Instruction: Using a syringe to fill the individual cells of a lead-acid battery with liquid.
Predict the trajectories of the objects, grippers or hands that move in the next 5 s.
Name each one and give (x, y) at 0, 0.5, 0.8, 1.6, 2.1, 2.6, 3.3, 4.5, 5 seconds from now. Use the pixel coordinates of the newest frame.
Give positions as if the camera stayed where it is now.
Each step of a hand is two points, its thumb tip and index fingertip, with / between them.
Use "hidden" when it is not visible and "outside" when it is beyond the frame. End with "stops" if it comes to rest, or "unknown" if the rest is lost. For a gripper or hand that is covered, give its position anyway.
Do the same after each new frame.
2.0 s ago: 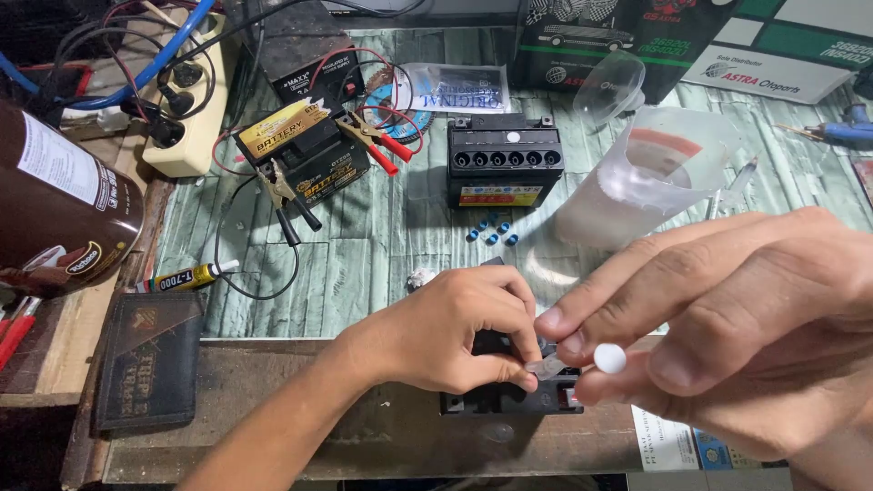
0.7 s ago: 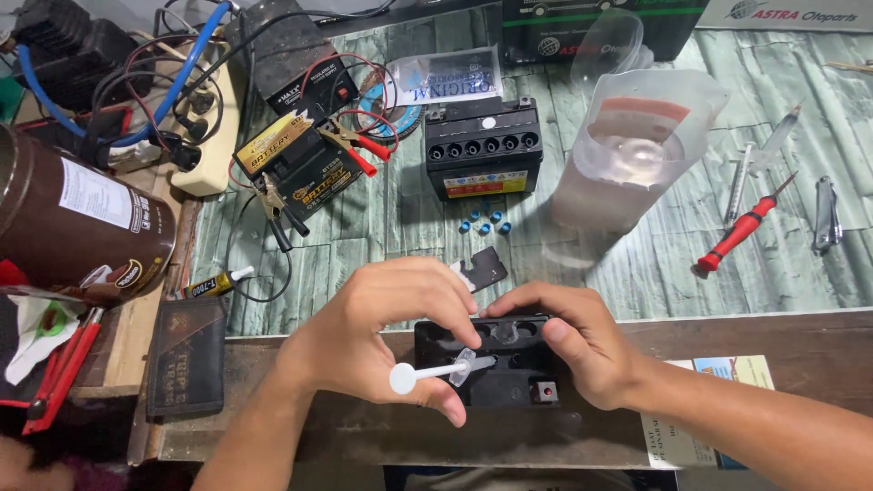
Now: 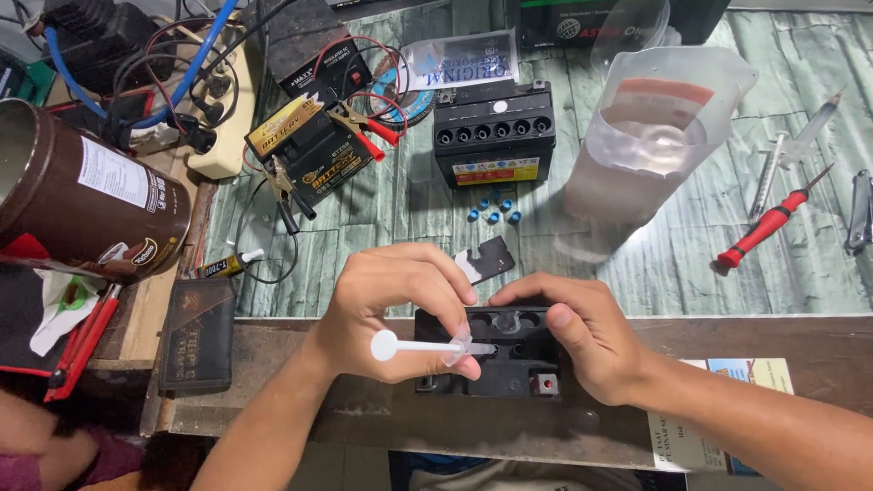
left hand: (483, 365)/(454, 338) (486, 371)/(473, 343) (481, 374)/(469, 345) (482, 372)/(471, 347) (480, 361)/(474, 340) (471, 351)/(478, 348) (470, 359)/(474, 347) (487, 369)/(478, 347) (476, 355)/(476, 340)
right hand: (555, 310)/(495, 307) (555, 309)/(497, 306) (553, 309)/(496, 306) (553, 310)/(496, 307) (550, 315)/(495, 303) (491, 357)/(474, 350) (486, 362)/(474, 341) (484, 364)/(481, 343) (491, 355)/(479, 340)

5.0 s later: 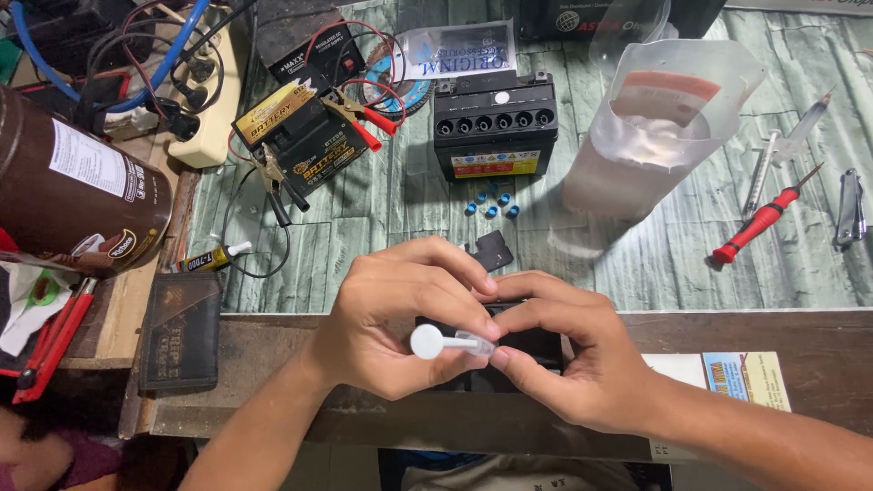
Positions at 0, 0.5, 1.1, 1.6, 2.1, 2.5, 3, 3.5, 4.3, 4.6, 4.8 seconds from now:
clear plastic syringe with white plunger: (467, 342) (468, 341) (484, 329) (528, 292) (718, 100) outside outside outside outside outside outside
left hand: (485, 351)/(485, 336) (483, 345)/(486, 334) (483, 338)/(464, 315) (452, 327)/(431, 298) (437, 223)/(437, 217) (452, 225)/(451, 218) stops
right hand: (495, 350)/(483, 335) (506, 347)/(479, 320) (537, 351)/(554, 265) (506, 341)/(509, 289) unknown

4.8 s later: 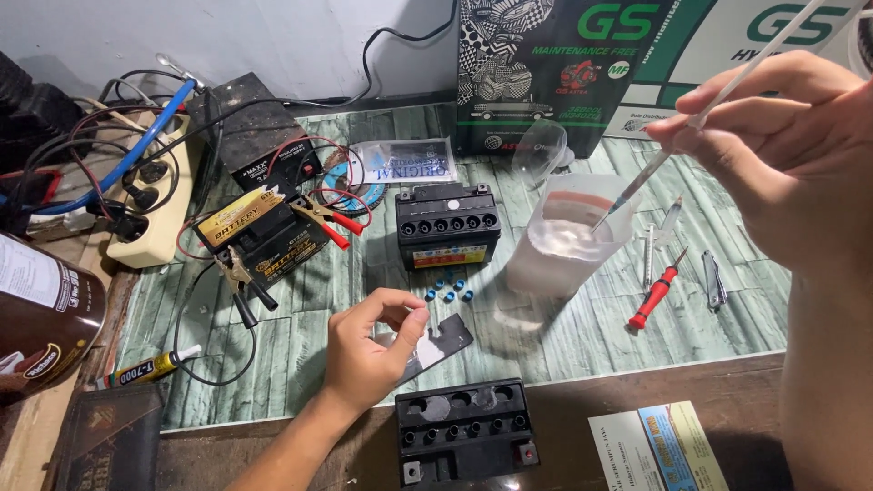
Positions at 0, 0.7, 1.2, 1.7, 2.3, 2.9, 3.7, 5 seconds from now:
clear plastic syringe with white plunger: (686, 132) (689, 135) (697, 136) (699, 142) (699, 146) (479, 395) (458, 428) (481, 434)
left hand: (421, 312)/(422, 311) (423, 314)/(423, 313) (423, 314)/(423, 312) (423, 314)/(423, 312) (421, 310)/(421, 308) (462, 419)/(464, 384) (474, 435)/(459, 430) (482, 447)/(473, 425)
right hand: (676, 122)/(711, 130) (695, 113)/(787, 26) (699, 124)/(799, 36) (701, 127)/(769, 87) (729, 131)/(794, 86) (478, 405)/(492, 367) (457, 460)/(455, 447) outside/(504, 421)

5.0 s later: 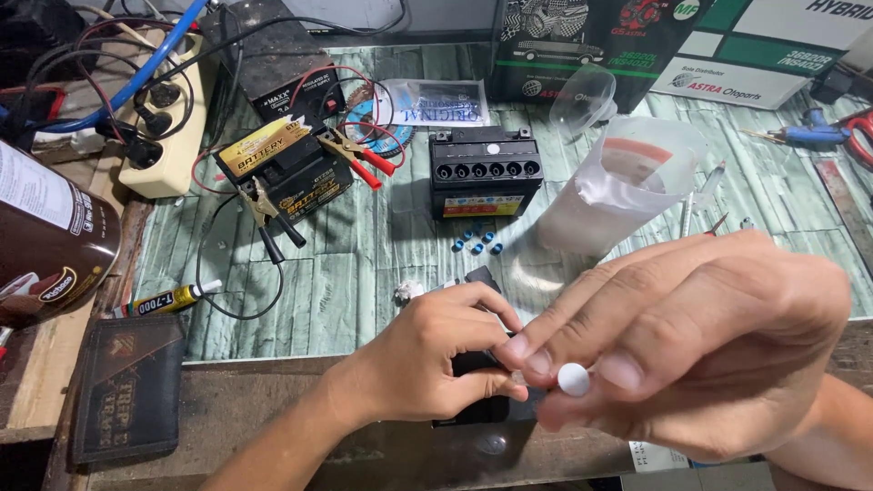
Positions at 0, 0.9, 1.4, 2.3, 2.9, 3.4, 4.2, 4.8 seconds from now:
clear plastic syringe with white plunger: (546, 379) (524, 345) (541, 353) (534, 349) (533, 344) (533, 342) (526, 349) (830, 122)
left hand: (529, 395)/(519, 374) (533, 375)/(519, 351) (534, 377)/(528, 358) (531, 379)/(521, 363) (524, 369)/(524, 360) (527, 369)/(528, 361) (466, 302)/(478, 288) (450, 273)/(454, 244)
right hand: (568, 434)/(616, 359) (537, 374)/(525, 327) (519, 378)/(516, 366) (519, 374)/(513, 373) (516, 374)/(510, 367) (519, 372)/(526, 364) (525, 377)/(525, 328) (826, 119)/(798, 120)

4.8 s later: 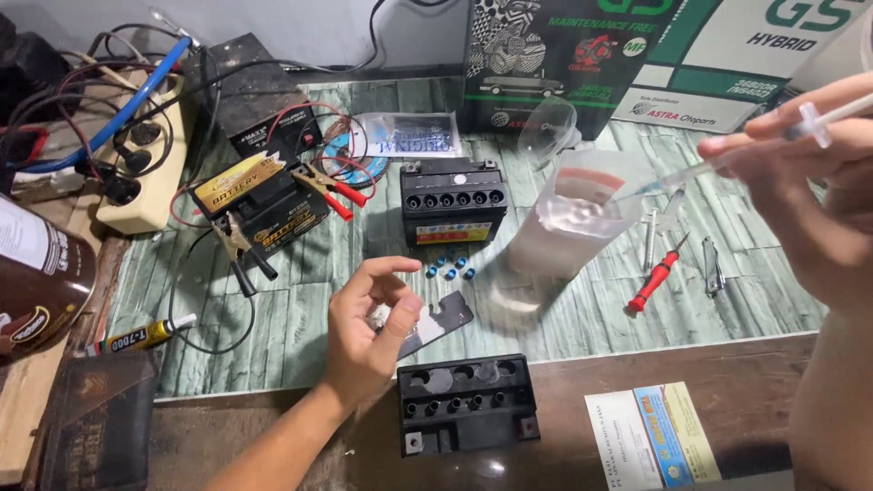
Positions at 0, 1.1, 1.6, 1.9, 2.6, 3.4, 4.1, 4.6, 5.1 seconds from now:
clear plastic syringe with white plunger: (750, 151) (752, 118) (743, 125) (725, 137) (715, 137) (479, 372) (450, 390) stops
left hand: (415, 300)/(420, 272) (408, 293)/(416, 271) (410, 295)/(418, 273) (411, 294)/(418, 274) (410, 292)/(418, 277) (445, 359)/(464, 353) (457, 404)/(461, 389) (472, 412)/(443, 412) (474, 420)/(456, 416)
right hand: (746, 150)/(724, 150) (762, 97)/(755, 104) (760, 103)/(836, 32) (747, 114)/(814, 51) (745, 118)/(797, 77) (482, 380)/(499, 343) (458, 396)/(458, 371) (439, 425)/(428, 402) (438, 417)/(471, 414)

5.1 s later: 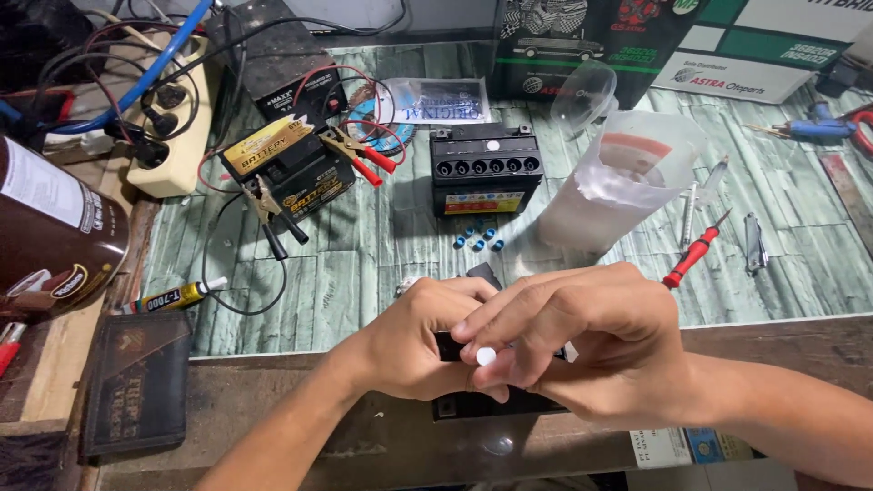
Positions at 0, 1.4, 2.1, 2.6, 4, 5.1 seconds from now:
clear plastic syringe with white plunger: (488, 360) (499, 357) (500, 357) (500, 357) (491, 346) (500, 338)
left hand: (512, 387)/(493, 383) (502, 391)/(497, 360) (506, 391)/(483, 364) (500, 390)/(490, 367) (498, 385)/(487, 357) (496, 380)/(485, 365)
right hand: (485, 380)/(522, 378) (493, 405)/(425, 290) (489, 373)/(443, 325) (489, 375)/(448, 323) (501, 363)/(455, 313) (495, 372)/(468, 308)

